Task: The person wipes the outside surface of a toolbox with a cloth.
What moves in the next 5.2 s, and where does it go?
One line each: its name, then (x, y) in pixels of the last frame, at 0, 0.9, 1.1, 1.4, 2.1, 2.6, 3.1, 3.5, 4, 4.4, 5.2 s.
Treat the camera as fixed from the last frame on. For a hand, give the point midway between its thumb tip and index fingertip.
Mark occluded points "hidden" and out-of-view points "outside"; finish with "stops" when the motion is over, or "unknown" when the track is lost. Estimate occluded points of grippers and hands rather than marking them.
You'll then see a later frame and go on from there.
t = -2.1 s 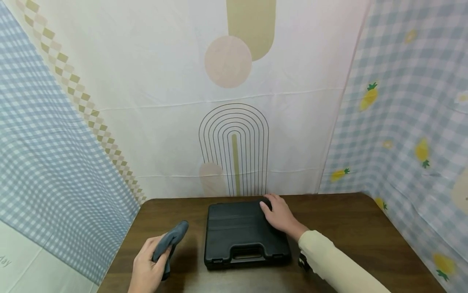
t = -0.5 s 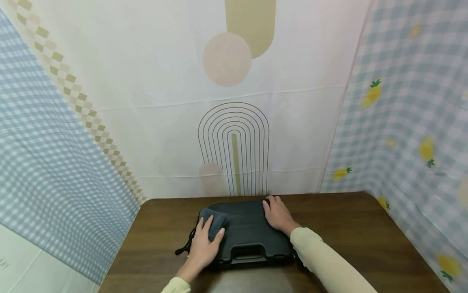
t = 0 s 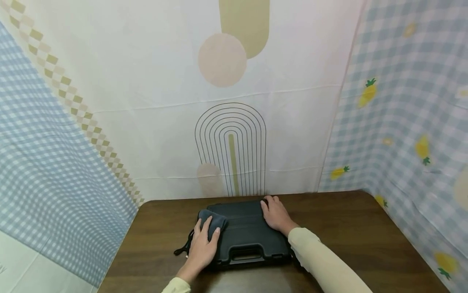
blue-gray cleaning cloth: (211, 224) (216, 205) (217, 204) (217, 203) (229, 203) (234, 203) (234, 203) (232, 203) (214, 205) (213, 205) (205, 229)
left hand: (217, 220) (221, 201) (223, 201) (223, 200) (242, 198) (249, 198) (249, 198) (245, 199) (220, 200) (217, 200) (210, 221)

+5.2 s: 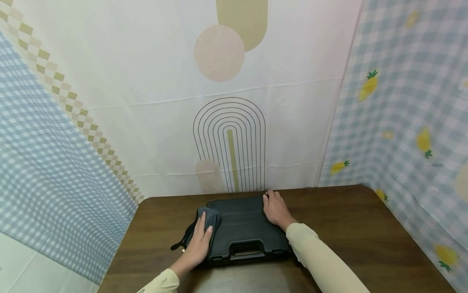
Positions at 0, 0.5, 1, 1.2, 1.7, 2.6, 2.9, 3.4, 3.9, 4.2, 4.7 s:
blue-gray cleaning cloth: (205, 225) (205, 238) (210, 239) (216, 237) (232, 232) (218, 232) (210, 235) (210, 238) (212, 233) (215, 222) (217, 207)
left hand: (210, 217) (214, 234) (226, 247) (235, 248) (260, 247) (235, 239) (226, 243) (225, 244) (226, 233) (228, 222) (231, 203)

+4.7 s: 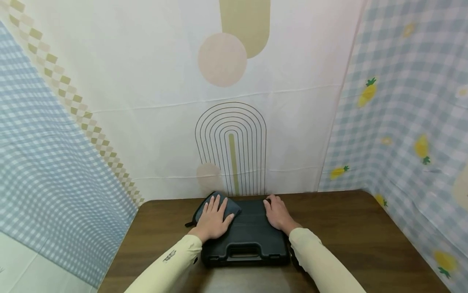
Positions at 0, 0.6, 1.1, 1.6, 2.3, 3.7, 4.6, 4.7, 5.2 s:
blue-gray cleaning cloth: (217, 211) (218, 208) (223, 208) (228, 208) hidden (242, 240) (216, 247) stops

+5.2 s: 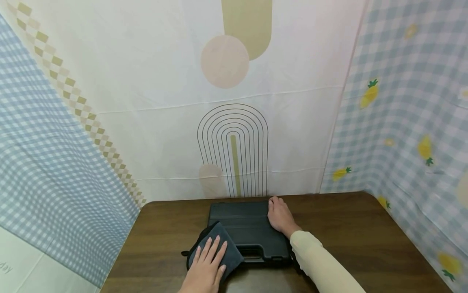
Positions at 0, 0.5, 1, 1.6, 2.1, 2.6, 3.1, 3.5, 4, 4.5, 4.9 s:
blue-gray cleaning cloth: (215, 249) (219, 241) (224, 223) (225, 211) (232, 209) (239, 206) (240, 206) (225, 208) (220, 208) (217, 212) (212, 229)
left hand: (230, 252) (235, 241) (238, 221) (240, 208) (246, 204) (254, 200) (253, 199) (238, 198) (226, 197) (218, 202) (214, 219)

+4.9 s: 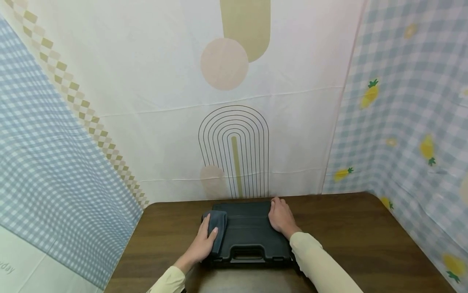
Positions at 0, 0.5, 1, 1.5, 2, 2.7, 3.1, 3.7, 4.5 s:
blue-gray cleaning cloth: (214, 230) (212, 248) (216, 248) (232, 245) (241, 242) (242, 230) (240, 216) (241, 210) (222, 208)
left hand: (215, 220) (216, 236) (228, 248) (250, 253) (262, 250) (258, 225) (255, 206) (253, 200) (227, 198)

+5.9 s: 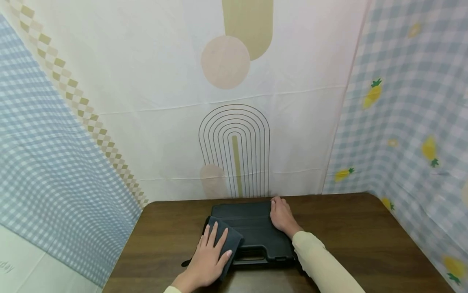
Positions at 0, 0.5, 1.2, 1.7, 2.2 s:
blue-gray cleaning cloth: (221, 246) (220, 247) (228, 248) (226, 249) (214, 237)
left hand: (232, 238) (236, 247) (247, 256) (241, 258) (214, 236)
right hand: (272, 201) (273, 201) (273, 201) (277, 199) (282, 204)

